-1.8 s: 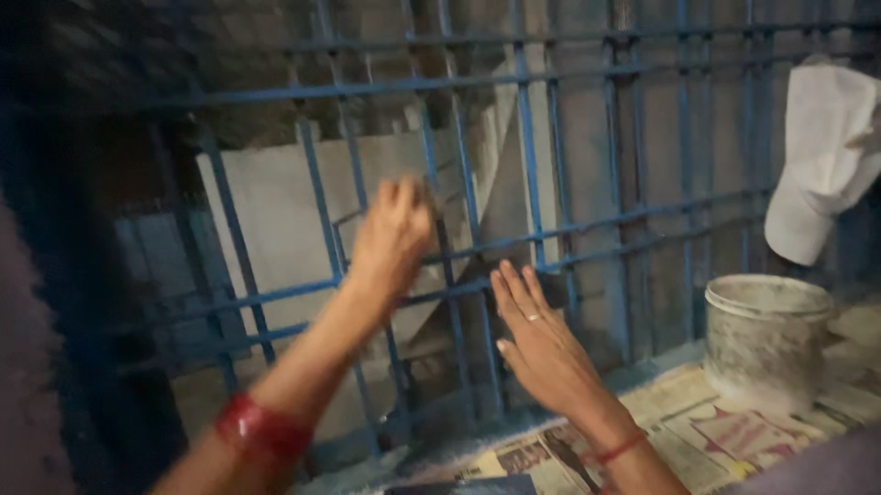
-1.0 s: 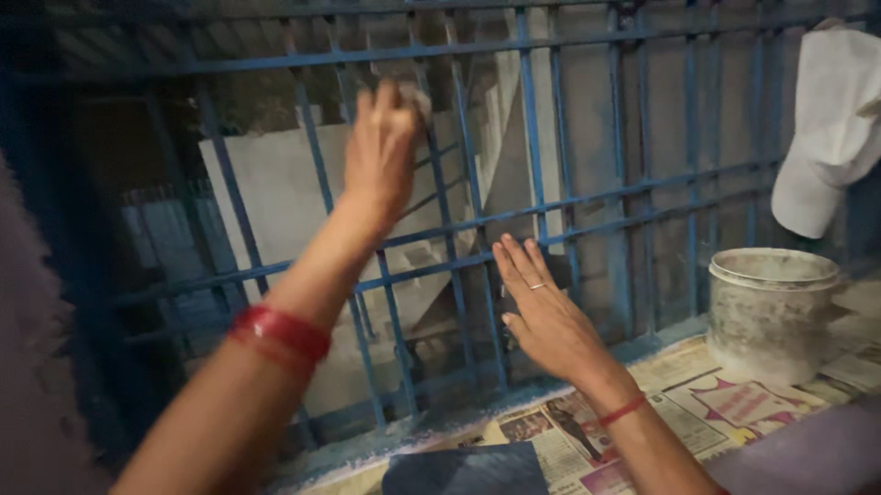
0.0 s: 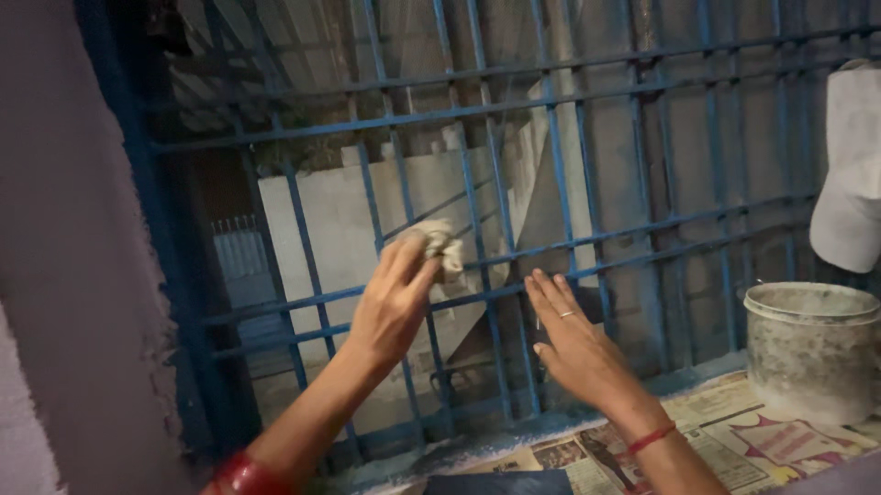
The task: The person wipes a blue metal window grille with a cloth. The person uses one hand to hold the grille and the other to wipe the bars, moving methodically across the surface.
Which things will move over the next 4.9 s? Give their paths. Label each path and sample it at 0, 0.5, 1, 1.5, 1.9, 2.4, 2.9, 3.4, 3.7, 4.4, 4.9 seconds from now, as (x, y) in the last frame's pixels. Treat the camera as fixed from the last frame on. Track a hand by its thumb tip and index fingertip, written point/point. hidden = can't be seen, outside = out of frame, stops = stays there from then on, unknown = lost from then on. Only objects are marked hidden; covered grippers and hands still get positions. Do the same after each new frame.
crumpled off-white cloth: (439, 247) (405, 178) (402, 173) (402, 157) (414, 241) (409, 250) (354, 203) (375, 256) (366, 192) (377, 267) (372, 229)
left hand: (417, 271)/(433, 250) (396, 200)/(392, 175) (393, 179)/(393, 170) (390, 169)/(391, 154) (414, 257)/(409, 242) (395, 256)/(396, 239) (355, 225)/(354, 183) (363, 258)/(369, 232) (357, 202)/(361, 171) (371, 271)/(369, 259) (353, 240)/(369, 222)
right hand: (540, 350)/(529, 275) (540, 349)/(529, 273) (536, 348)/(528, 276) (538, 348)/(529, 276) (538, 348)/(528, 273) (524, 351)/(513, 280) (509, 353)/(487, 281) (506, 354)/(486, 284) (506, 357)/(487, 288) stops

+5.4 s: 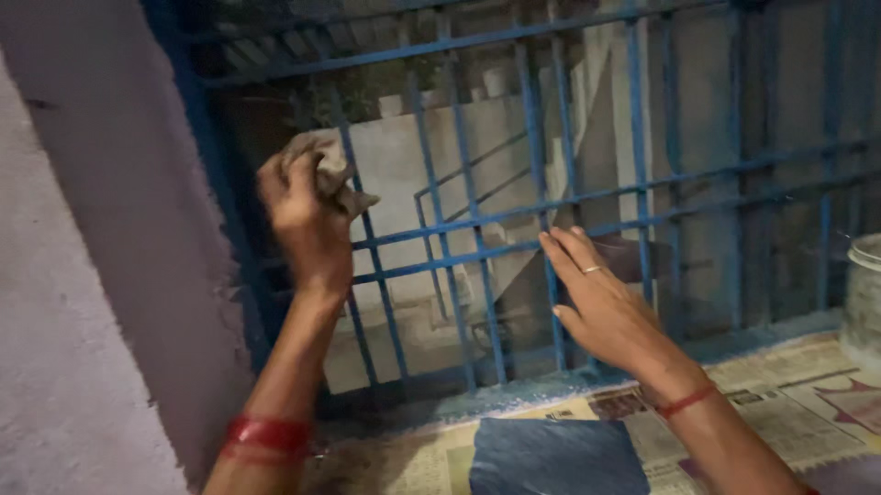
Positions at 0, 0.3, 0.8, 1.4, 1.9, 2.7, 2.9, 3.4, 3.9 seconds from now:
crumpled off-white cloth: (329, 170) (334, 197) (296, 130) (296, 147) (304, 139) (581, 265) (591, 246) (524, 223) (513, 214)
left hand: (351, 187)/(326, 150) (341, 210)/(331, 169) (296, 151)/(285, 96) (292, 154)/(290, 140) (296, 147)/(289, 130) (580, 271)/(576, 216) (493, 204)/(492, 175) (454, 201)/(452, 203) (444, 203)/(449, 205)
right hand: (556, 308)/(542, 229) (557, 312)/(544, 231) (556, 311)/(542, 231) (554, 313)/(540, 232) (553, 311)/(540, 234) (577, 248)/(565, 213) (595, 245)/(603, 199) (502, 259)/(488, 228) (493, 244)/(482, 221)

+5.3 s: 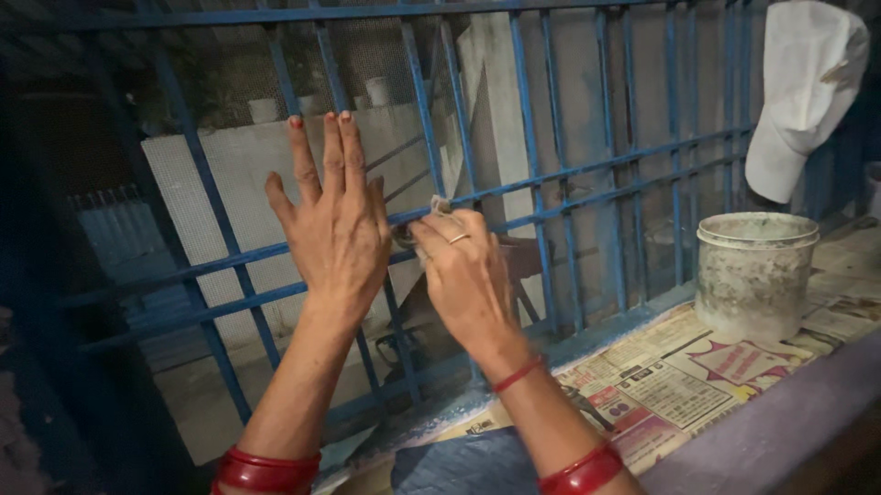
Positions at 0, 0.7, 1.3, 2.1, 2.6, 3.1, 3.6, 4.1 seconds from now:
crumpled off-white cloth: (436, 212) (481, 219) (478, 223) (540, 200) (500, 213) (526, 203) (568, 208) (561, 198)
left hand: (371, 182)/(344, 116) (374, 182)/(347, 117) (375, 183)/(348, 120) (434, 218)/(420, 165) (437, 221)/(422, 168) stops
right hand: (413, 250)/(404, 235) (465, 260)/(462, 217) (469, 256)/(456, 221) (535, 233)/(506, 200) (519, 243)/(488, 211) (531, 231)/(505, 197) (576, 234)/(561, 194) (567, 227)/(541, 191)

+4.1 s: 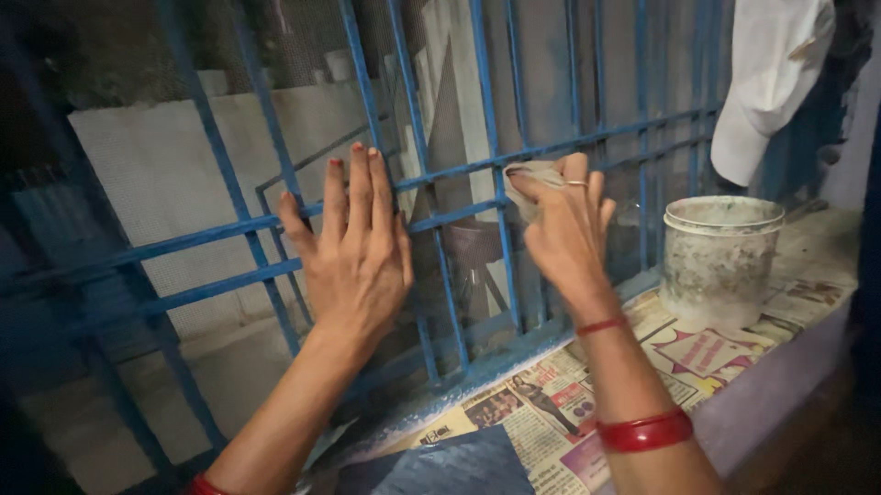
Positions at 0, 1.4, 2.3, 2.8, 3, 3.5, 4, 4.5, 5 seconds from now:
crumpled off-white cloth: (531, 184) (553, 173) (575, 167) (550, 174) (579, 173) (577, 207) (556, 210) (578, 279) (568, 267)
right hand: (539, 216)/(510, 176) (566, 212)/(546, 174) (578, 207)/(559, 170) (565, 217)/(549, 176) (578, 221)/(566, 175) (583, 244)/(564, 213) (574, 242)/(552, 205) (582, 280)/(573, 254) (572, 278)/(570, 244)

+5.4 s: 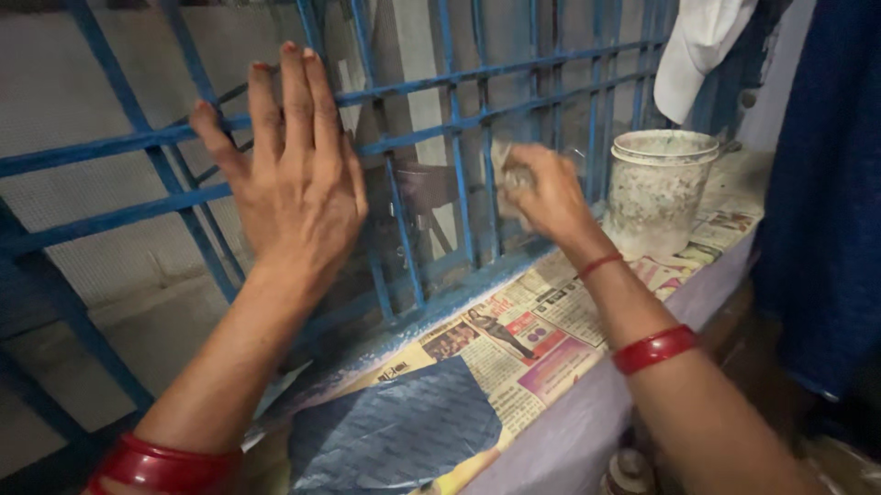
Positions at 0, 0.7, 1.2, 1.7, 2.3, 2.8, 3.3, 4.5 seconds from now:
crumpled off-white cloth: (509, 179) (522, 201) (517, 206) (517, 214) (515, 171) (508, 157) (497, 158) (464, 177)
right hand: (505, 189)/(507, 160) (526, 198)/(525, 175) (522, 211)/(520, 188) (522, 210)/(519, 188) (520, 180)/(517, 156) (515, 167)/(511, 144) (500, 165)/(506, 139) (466, 189)/(468, 161)

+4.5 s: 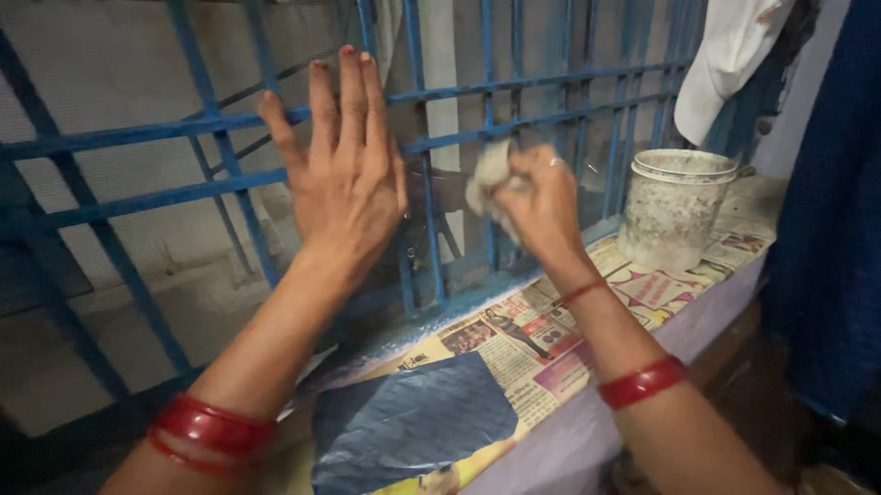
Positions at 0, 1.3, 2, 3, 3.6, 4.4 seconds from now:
crumpled off-white cloth: (493, 182) (494, 166) (496, 220) (522, 166) (615, 177) (551, 244)
right hand: (494, 193)/(498, 167) (500, 181)/(499, 157) (494, 234)/(487, 223) (517, 186)/(514, 163) (625, 185)/(628, 151) (579, 223)/(574, 214)

